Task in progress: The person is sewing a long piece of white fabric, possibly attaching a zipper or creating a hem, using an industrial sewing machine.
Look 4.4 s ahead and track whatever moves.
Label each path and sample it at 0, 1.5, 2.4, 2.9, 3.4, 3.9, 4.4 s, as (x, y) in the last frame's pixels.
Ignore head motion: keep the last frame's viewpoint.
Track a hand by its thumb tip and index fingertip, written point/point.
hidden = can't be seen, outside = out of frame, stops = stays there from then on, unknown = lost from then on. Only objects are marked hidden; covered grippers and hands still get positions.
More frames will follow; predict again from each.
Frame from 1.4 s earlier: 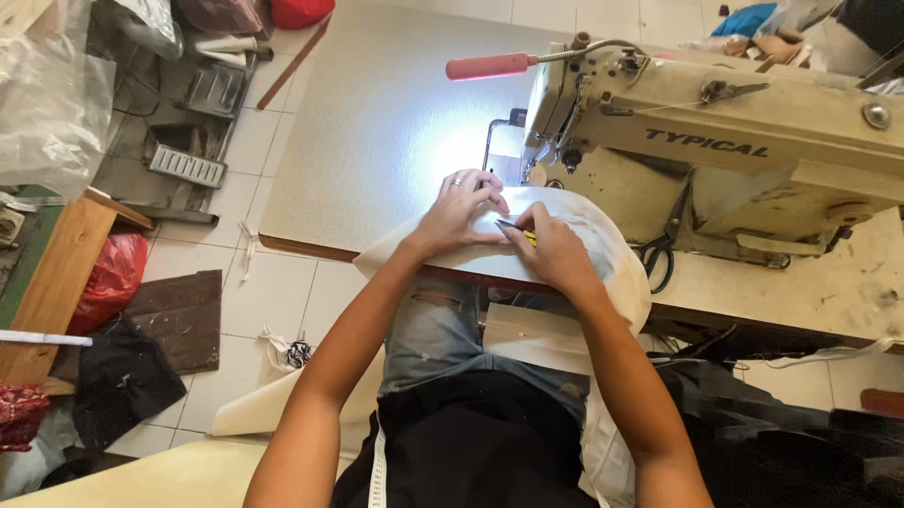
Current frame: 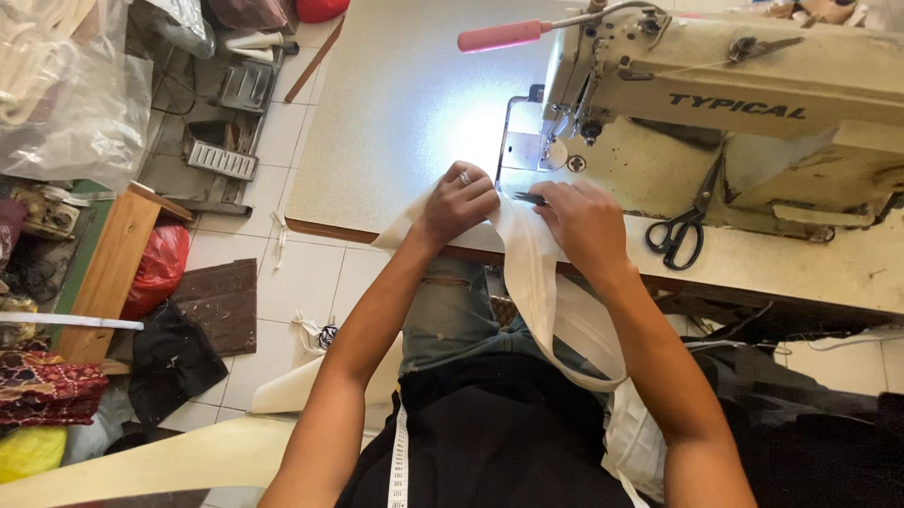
yellow thread snips: (531, 198) (660, 172) stops
long white fabric strip with zipper: (534, 282) (537, 273) (534, 271) (528, 263) (538, 264) (537, 263) (490, 269)
left hand: (504, 197)/(491, 205) (522, 196)/(546, 158) (516, 179)/(545, 178) (523, 179)/(547, 155) (523, 186)/(551, 158) (514, 175)/(538, 149) (455, 193)/(466, 175)
right hand: (539, 208)/(536, 194) (553, 204)/(543, 200) (564, 180)/(550, 174) (537, 209)/(530, 187) (552, 186)/(539, 178) (582, 165)/(587, 158) (479, 280)/(511, 228)

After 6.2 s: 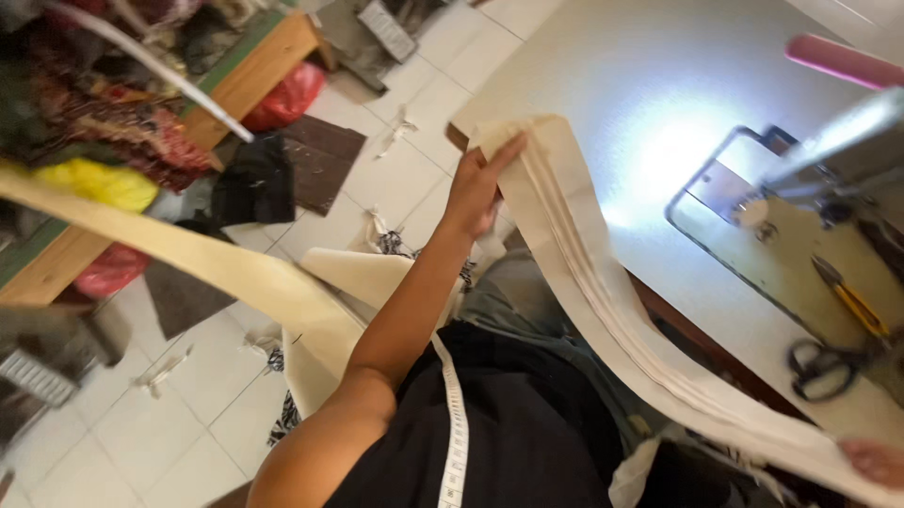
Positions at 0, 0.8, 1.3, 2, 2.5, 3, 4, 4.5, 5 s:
long white fabric strip with zipper: (600, 303) (662, 332) (654, 330) (596, 225) (585, 222) (621, 226) (631, 284) (631, 306) (646, 315)
left hand: (523, 140)/(524, 135) (696, 319)/(652, 321) (686, 295)/(642, 316) (591, 120)/(584, 130) (577, 111)/(557, 129) (551, 129)/(505, 151) (537, 282)/(525, 282) (738, 320)/(721, 313) (743, 316)/(737, 304)

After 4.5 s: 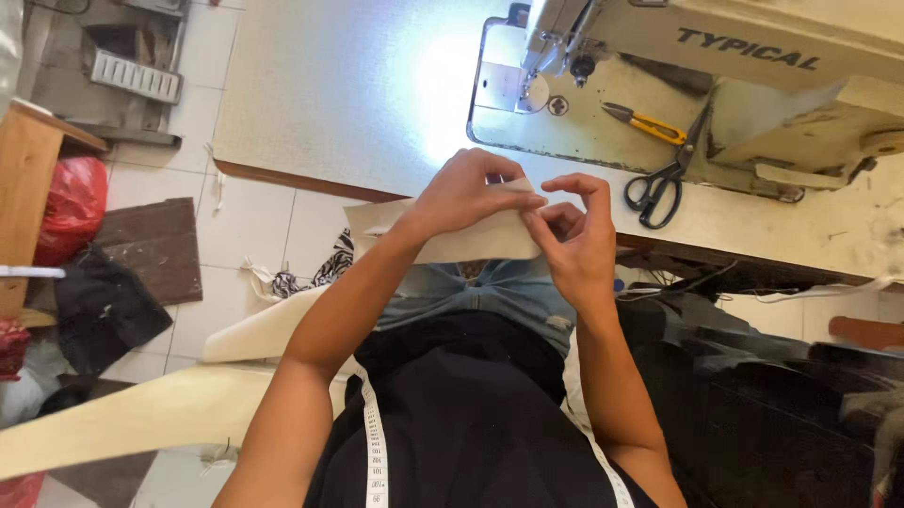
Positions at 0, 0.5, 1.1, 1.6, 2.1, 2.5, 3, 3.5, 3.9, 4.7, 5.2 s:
yellow thread snips: (646, 124) (646, 124) (628, 113) (570, 175) (568, 184) (564, 184) (560, 198) (530, 198) (547, 204) (553, 203) (558, 205)
long white fabric strip with zipper: (459, 237) (478, 236) (479, 230) (482, 238) (482, 241) (480, 240) (480, 228) (452, 228) (453, 212) (438, 228) (437, 229)
left hand: (541, 199)/(531, 199) (541, 194)/(534, 184) (535, 182)/(524, 184) (537, 193)/(530, 185) (537, 198)/(531, 189) (534, 197)/(528, 187) (522, 174)/(517, 166) (509, 179)/(506, 171) (498, 163)/(493, 154) (524, 192)/(504, 183) (521, 185)/(513, 187)
right hand: (526, 213)/(561, 177) (531, 213)/(561, 177) (619, 123)/(653, 92) (557, 173)/(565, 182) (547, 190)/(564, 200) (543, 188)/(559, 199) (528, 192)/(525, 174) (499, 190)/(502, 191) (511, 193)/(512, 191) (514, 188)/(517, 190) (530, 193)/(527, 194)

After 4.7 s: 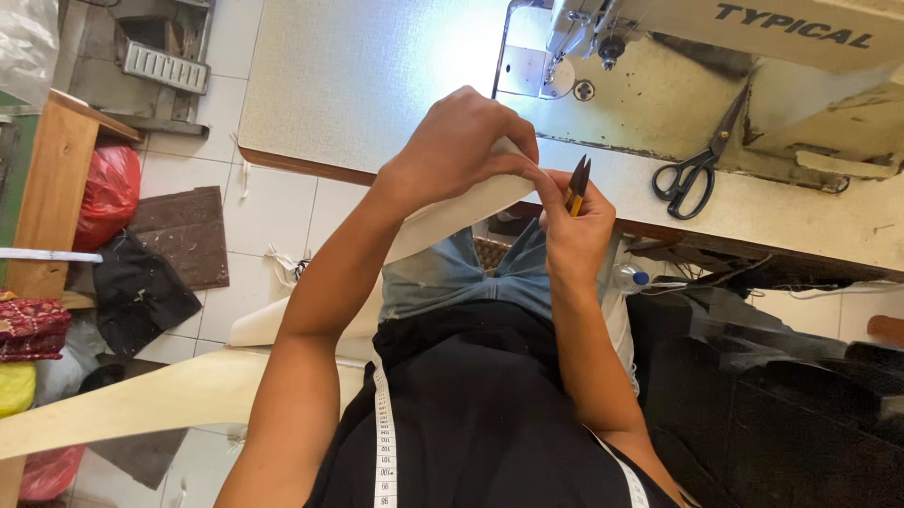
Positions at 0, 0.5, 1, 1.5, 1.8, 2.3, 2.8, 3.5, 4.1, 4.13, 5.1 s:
yellow thread snips: (578, 188) (584, 190) (546, 191) (542, 193) (543, 194) (582, 190) (544, 188) (560, 193) (628, 148) stops
long white fabric strip with zipper: (459, 214) (458, 216) (456, 217) (456, 218) (457, 219) (457, 218) (457, 216) (458, 220) (475, 224) (475, 225) (497, 146)
left hand: (548, 177)/(527, 168) (545, 169)/(537, 171) (540, 171)/(533, 172) (539, 176)/(534, 178) (540, 178)/(535, 179) (539, 176)/(535, 178) (538, 172)/(534, 175) (541, 177)/(538, 178) (549, 207)/(551, 202) (551, 211)/(554, 205) unknown
right hand: (537, 174)/(540, 176) (553, 179)/(550, 180) (554, 191)/(532, 215) (549, 194)/(535, 219) (552, 195)/(536, 222) (594, 186)/(559, 202) (552, 189)/(533, 212) (568, 189)/(553, 220) (593, 152)/(589, 122) (584, 158)/(573, 121) (513, 196)/(515, 184)

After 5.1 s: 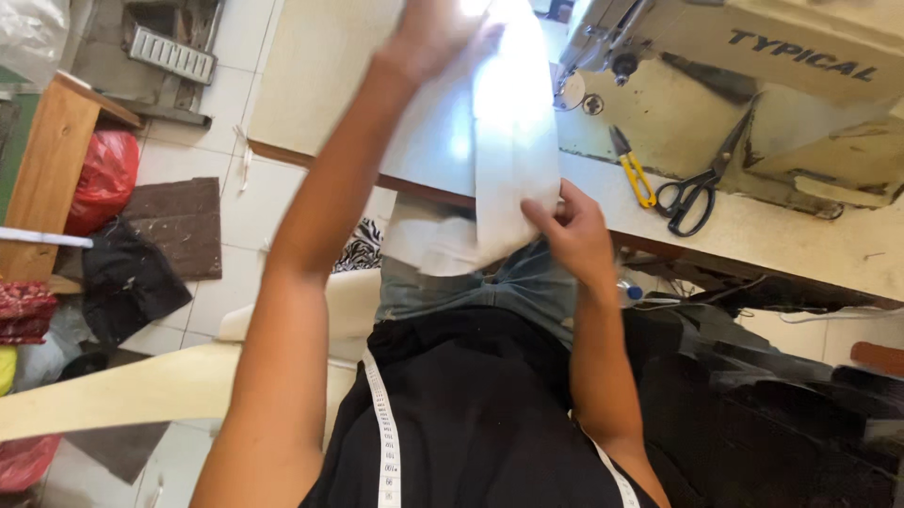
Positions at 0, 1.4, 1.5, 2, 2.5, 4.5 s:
long white fabric strip with zipper: (511, 155) (480, 178) (481, 178) (493, 183) (509, 186) (511, 190)
right hand: (524, 205)/(526, 193) (481, 241)/(466, 236) (493, 235)/(479, 231) (501, 249)/(491, 246) (493, 275)/(481, 267) (750, 170)/(743, 154)

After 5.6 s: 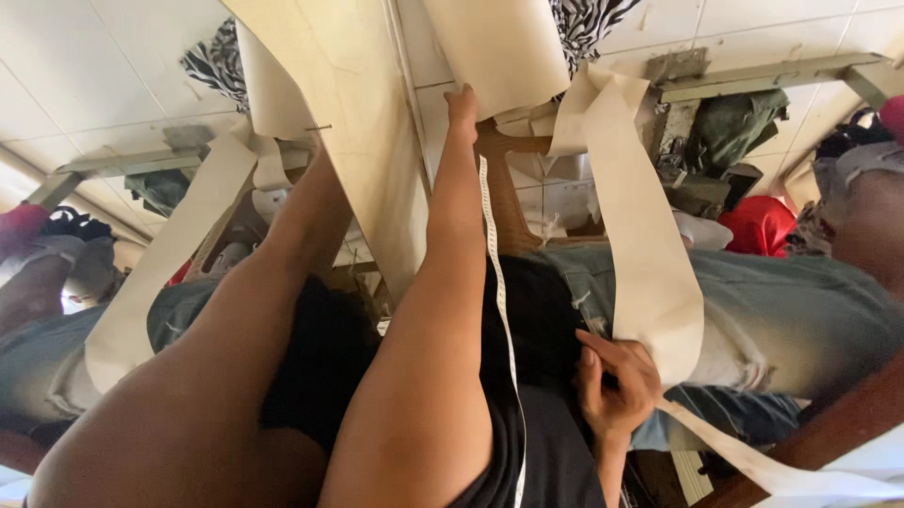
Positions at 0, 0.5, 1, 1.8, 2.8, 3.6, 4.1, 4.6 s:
large white fabric panel: (497, 54) (506, 105) (495, 43) (459, 144) outside outside outside outside
left hand: (467, 83)/(455, 96) (490, 111)/(447, 125) (451, 183)/(452, 193) (448, 126)/(438, 145) unknown
right hand: (589, 348)/(581, 334) (601, 353)/(593, 344) (618, 382)/(608, 374) (582, 362)/(596, 323) outside outside outside outside

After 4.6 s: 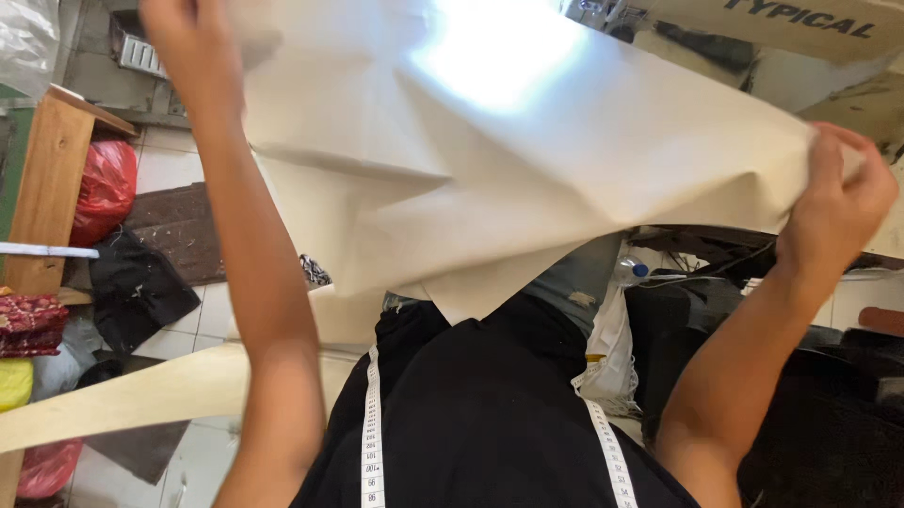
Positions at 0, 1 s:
large white fabric panel: (487, 155) (427, 208)
left hand: outside/(202, 57) (376, 182)/(383, 167)
right hand: (819, 136)/(815, 124) (473, 206)/(497, 132)

